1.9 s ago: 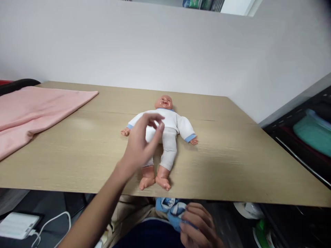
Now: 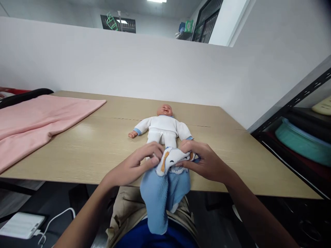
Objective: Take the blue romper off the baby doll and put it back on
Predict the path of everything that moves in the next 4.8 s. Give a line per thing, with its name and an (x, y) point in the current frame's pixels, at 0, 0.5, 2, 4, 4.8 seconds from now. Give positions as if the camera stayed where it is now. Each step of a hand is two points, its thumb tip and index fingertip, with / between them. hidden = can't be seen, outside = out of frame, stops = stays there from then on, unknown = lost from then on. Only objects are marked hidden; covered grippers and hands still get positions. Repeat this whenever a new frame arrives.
blue romper with animal face: (164, 184) (171, 181) (158, 183) (160, 201) (161, 200)
left hand: (160, 162)/(162, 164) (156, 142)/(155, 144) (162, 161)/(160, 162) (133, 219)/(158, 191) (154, 214)/(160, 188)
right hand: (175, 165)/(179, 158) (178, 152)/(183, 150) (184, 190)/(166, 165) unknown

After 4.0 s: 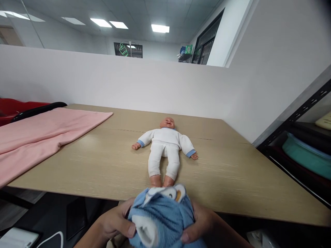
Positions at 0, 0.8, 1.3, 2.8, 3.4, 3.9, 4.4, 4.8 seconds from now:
blue romper with animal face: (162, 217) (162, 217) (159, 202) (161, 193) (163, 187) (163, 174) (168, 177) (171, 185)
left hand: (134, 237)/(160, 208) (155, 234)/(162, 204) (153, 193)/(150, 195) (149, 180)/(151, 175) (148, 174)/(149, 169) (145, 160)/(149, 164) (157, 158)/(154, 149) (167, 171)/(171, 167)

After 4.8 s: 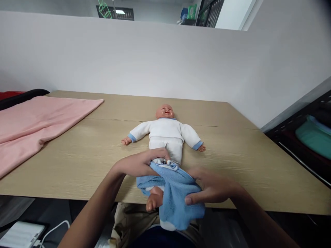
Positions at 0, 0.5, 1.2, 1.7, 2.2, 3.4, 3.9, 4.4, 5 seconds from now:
blue romper with animal face: (173, 190) (175, 201) (175, 195) (176, 185) (177, 182) (174, 182) (172, 179) (176, 180) (172, 169)
left hand: (167, 174)/(171, 168) (163, 206)/(162, 193) (166, 200)/(168, 192) (173, 192)/(177, 183) (174, 177)/(175, 171) (171, 177)/(176, 158) (172, 170)/(177, 158) (175, 179)/(183, 157) (176, 171)/(178, 166)
right hand: (182, 199)/(182, 196) (189, 223)/(183, 200) (188, 221)/(175, 196) (186, 203)/(177, 181) (187, 181)/(182, 164) (184, 191)/(187, 171) (181, 192)/(184, 166) (186, 178)/(190, 168) (189, 170)/(186, 156)

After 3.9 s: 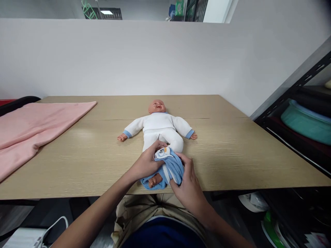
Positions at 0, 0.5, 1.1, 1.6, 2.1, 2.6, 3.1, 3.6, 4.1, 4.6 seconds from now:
blue romper with animal face: (165, 168) (169, 168) (165, 159) (167, 163) (161, 154) (160, 145) (160, 141) (160, 137) (159, 141) (160, 138)
left hand: (165, 160)/(169, 149) (167, 167)/(175, 146) (168, 160)/(170, 156) (156, 166)/(154, 161) (149, 142)/(145, 143) (148, 132)/(145, 133) (146, 133)/(145, 134) (147, 121)/(149, 122) (145, 125)/(147, 124) (147, 121)/(147, 126)
right hand: (175, 179)/(176, 155) (178, 166)/(182, 157) (180, 158)/(178, 147) (181, 144)/(179, 145) (172, 138)/(173, 138) (170, 131)/(171, 131) (173, 132)/(174, 133) (170, 120)/(168, 120) (176, 125)/(177, 129) (177, 125)/(176, 130)

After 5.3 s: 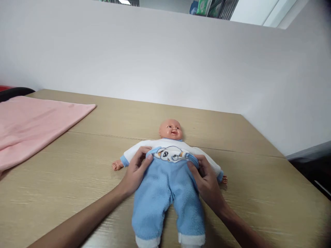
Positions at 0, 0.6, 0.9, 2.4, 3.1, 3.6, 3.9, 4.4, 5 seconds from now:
baby doll in white clothes: (170, 166) (173, 170) (171, 172) (172, 172) (168, 166) (167, 166) (166, 166) (165, 171) (164, 171)
blue romper with animal face: (169, 189) (174, 194) (173, 195) (172, 191) (170, 188) (166, 192) (162, 192) (159, 197) (159, 194)
left hand: (152, 154)/(152, 158) (151, 168)/(151, 168) (152, 162)/(150, 164) (149, 162)/(149, 162) (144, 153)/(145, 155) (143, 163)/(144, 163) (141, 170)/(142, 168) (135, 153)/(135, 154) (136, 145)/(135, 148)
right hand: (188, 162)/(187, 162) (200, 176)/(194, 175) (193, 169)/(186, 168) (197, 165)/(191, 168) (185, 155)/(181, 146) unknown

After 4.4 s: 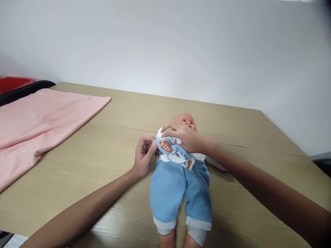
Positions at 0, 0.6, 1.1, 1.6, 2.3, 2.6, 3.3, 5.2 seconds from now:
baby doll in white clothes: (182, 163) (180, 162) (182, 161) (184, 159) (189, 161) (191, 160) (191, 159) (190, 163)
blue romper with animal face: (181, 184) (178, 182) (181, 179) (184, 178) (190, 179) (194, 178) (193, 176) (192, 181)
left hand: (156, 143)/(155, 145) (155, 137)/(152, 139) (160, 133)/(158, 135) unknown
right hand: (169, 143)/(161, 140) (164, 147)/(165, 146) (167, 135)/(170, 137) (179, 130)/(179, 130) (184, 132)/(185, 134) (185, 133)/(186, 136) (209, 144)/(209, 148) unknown

